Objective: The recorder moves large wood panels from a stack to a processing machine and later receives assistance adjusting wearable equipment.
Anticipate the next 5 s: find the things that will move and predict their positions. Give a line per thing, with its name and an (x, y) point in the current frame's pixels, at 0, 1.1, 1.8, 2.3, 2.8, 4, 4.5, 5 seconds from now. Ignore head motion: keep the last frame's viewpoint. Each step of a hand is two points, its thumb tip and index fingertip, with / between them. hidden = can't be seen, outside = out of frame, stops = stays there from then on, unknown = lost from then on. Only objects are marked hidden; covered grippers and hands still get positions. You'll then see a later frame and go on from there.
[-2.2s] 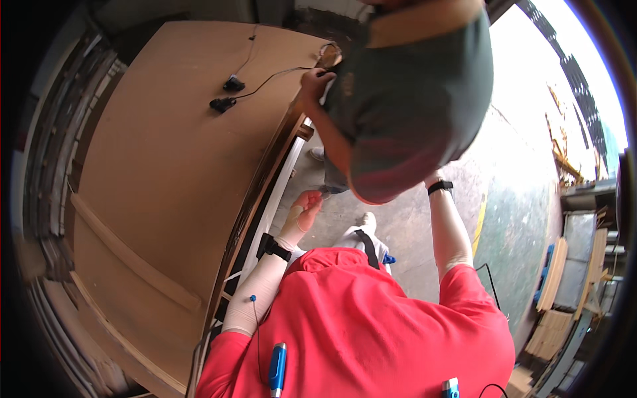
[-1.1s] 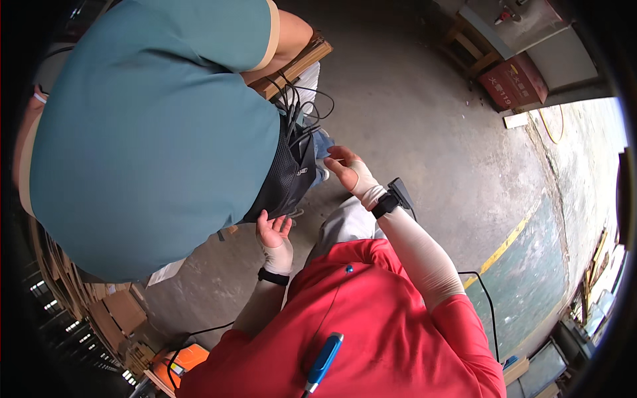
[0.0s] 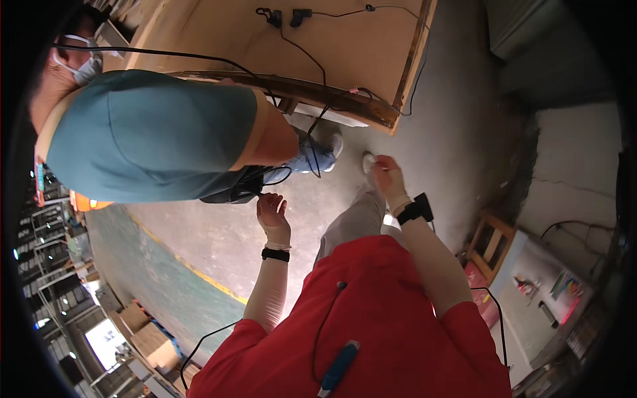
black wrist camera with strap: (273, 17) (273, 17) (273, 17) (273, 17) (273, 17) (273, 17) (273, 17) (311, 90)
black wrist camera with strap: (300, 16) (300, 16) (300, 16) (300, 16) (295, 28) outside outside outside
black cables: (277, 177) (346, 114) (356, 140) (361, 190) (376, 195) (326, 287) (330, 226) (330, 128)
left hand: (262, 196)/(269, 194) (350, 141)/(355, 134) (359, 159)/(356, 164) (363, 224)/(361, 228) (376, 245)/(370, 246) (331, 290)/(320, 290) (335, 222)/(342, 227) (328, 101)/(311, 113)
right hand: (374, 166)/(375, 158) (364, 137)/(369, 145) (359, 94)/(360, 90) (331, 40)/(319, 29) (329, 36)/(333, 38) outside outside outside

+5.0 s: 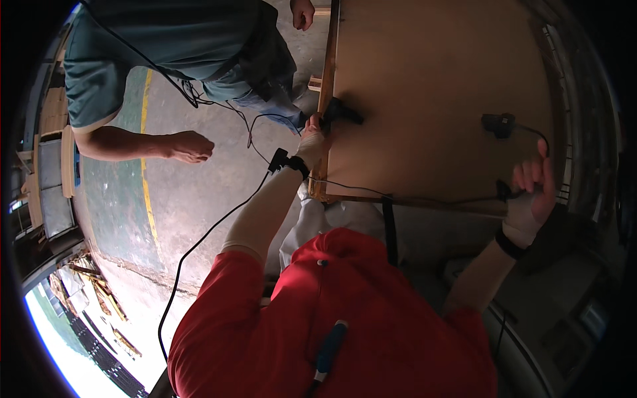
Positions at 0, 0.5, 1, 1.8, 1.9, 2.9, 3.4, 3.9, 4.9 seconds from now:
black wrist camera with strap: (339, 112) (192, 186) (65, 163) outside outside hidden hidden hidden hidden
black wrist camera with strap: (498, 124) (487, 137) (345, 91) hidden hidden (184, 45) (102, 87) (209, 138) (165, 152)
black cables: (274, 164) (237, 192) (149, 210) (127, 117) (125, 114) (174, 101) (160, 97) (184, 114) (192, 110)
left hand: (335, 130)/(320, 114) (237, 164)/(235, 160) (78, 157)/(82, 153) outside outside outside (190, 112)/(202, 124) (278, 111)/(294, 127) (284, 136)/(296, 87)
right hand: (549, 160)/(539, 138) (538, 149)/(526, 125) (437, 77)/(423, 57) (440, 58)/(419, 63) (437, 69)/(412, 81) (302, 82)/(318, 69) (242, 138)/(258, 118) (223, 198)/(231, 189) (321, 173)/(318, 181)

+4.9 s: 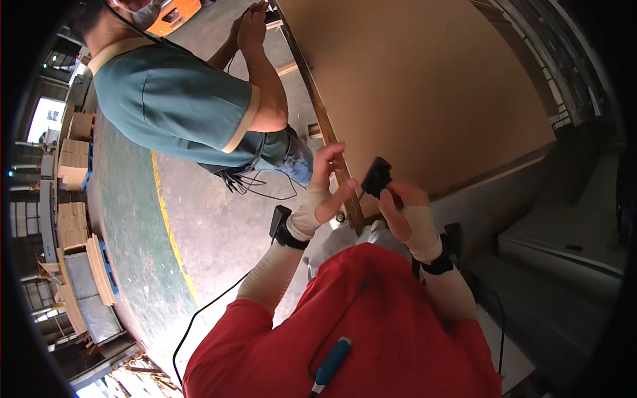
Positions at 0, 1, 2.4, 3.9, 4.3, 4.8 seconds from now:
black wrist camera with strap: (376, 176) (378, 160) (377, 148) (344, 129) (341, 129) (324, 113)
left hand: (355, 180)/(350, 150) (378, 186)/(373, 186) (379, 149)/(374, 137) (335, 147)/(340, 146) (330, 143)/(338, 144) (330, 137)/(337, 133)
right hand: (383, 193)/(382, 199) (399, 180)/(404, 180) (385, 152)/(386, 140) (330, 93)/(333, 95) (333, 104)/(332, 105) (323, 124)/(326, 106)

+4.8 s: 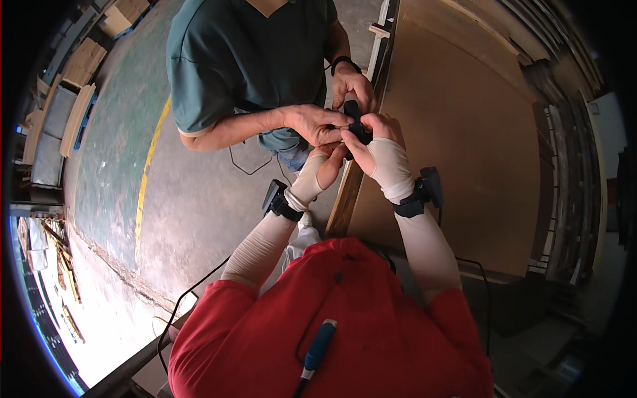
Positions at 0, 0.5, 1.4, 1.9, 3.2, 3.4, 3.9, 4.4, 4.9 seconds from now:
black wrist camera with strap: (355, 125) (373, 143) (369, 165) (370, 162) (352, 156) (345, 159) (324, 157) (319, 148) (323, 141)
left hand: (344, 149)/(352, 151) (360, 141)/(370, 125) (363, 178)/(365, 168) (363, 178)/(365, 172) (334, 147)/(336, 143) (322, 148)/(325, 142) (291, 141)/(297, 137) (301, 143)/(299, 141) (306, 139)/(293, 125)
right hand: (348, 134)/(362, 120) (376, 156)/(382, 145) (374, 157)/(375, 161) (376, 148)/(375, 152) (372, 127)/(370, 122) (390, 139)/(387, 137) (353, 171)/(333, 166) (312, 163)/(315, 150) (308, 160)/(307, 155)

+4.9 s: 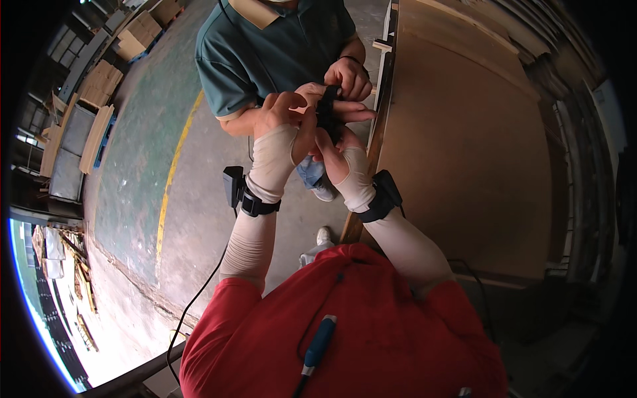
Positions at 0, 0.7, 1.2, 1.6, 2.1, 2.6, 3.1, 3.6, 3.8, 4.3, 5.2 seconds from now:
black wrist camera with strap: (327, 114) (328, 122) (321, 127) (326, 127) (334, 125) (337, 129) (341, 120) (339, 116) (339, 118) (349, 114) (370, 132)
left hand: (313, 111)/(302, 102) (309, 129)/(310, 125) (300, 131)/(302, 127) (304, 129)/(303, 125) (319, 126)/(318, 113) (341, 118)/(341, 115) (331, 107)/(334, 99) (332, 97)/(334, 93) (321, 73)/(323, 70) (340, 100)/(345, 93) (293, 183)/(296, 182)
right hand: (316, 131)/(316, 131) (322, 133)/(322, 135) (311, 135)/(313, 141) (316, 132)/(316, 139) (326, 129)/(326, 140) (337, 128)/(335, 141) (333, 118)/(344, 120) (331, 116)/(344, 107) (337, 113)/(348, 105) (342, 114)/(351, 102) (365, 187)/(371, 180)

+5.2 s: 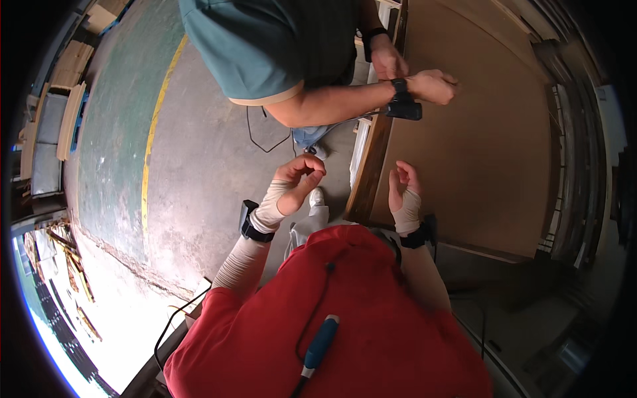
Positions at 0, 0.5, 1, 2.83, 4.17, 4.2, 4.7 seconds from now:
black cables: (267, 149) (267, 149) (267, 149) (267, 149) (204, 87) (197, 77) (201, 7)
left hand: (318, 174)/(322, 174) (285, 177)/(287, 176) (280, 234)/(282, 232) (263, 94)/(271, 91) (209, 67)/(211, 67) (201, 58)/(204, 58) outside
right hand: (391, 172)/(397, 163) (340, 173)/(352, 150) (306, 167)/(304, 162) (269, 152)/(286, 156) (203, 128)/(214, 115) (195, 119)/(206, 102) (182, 41)/(190, 39)

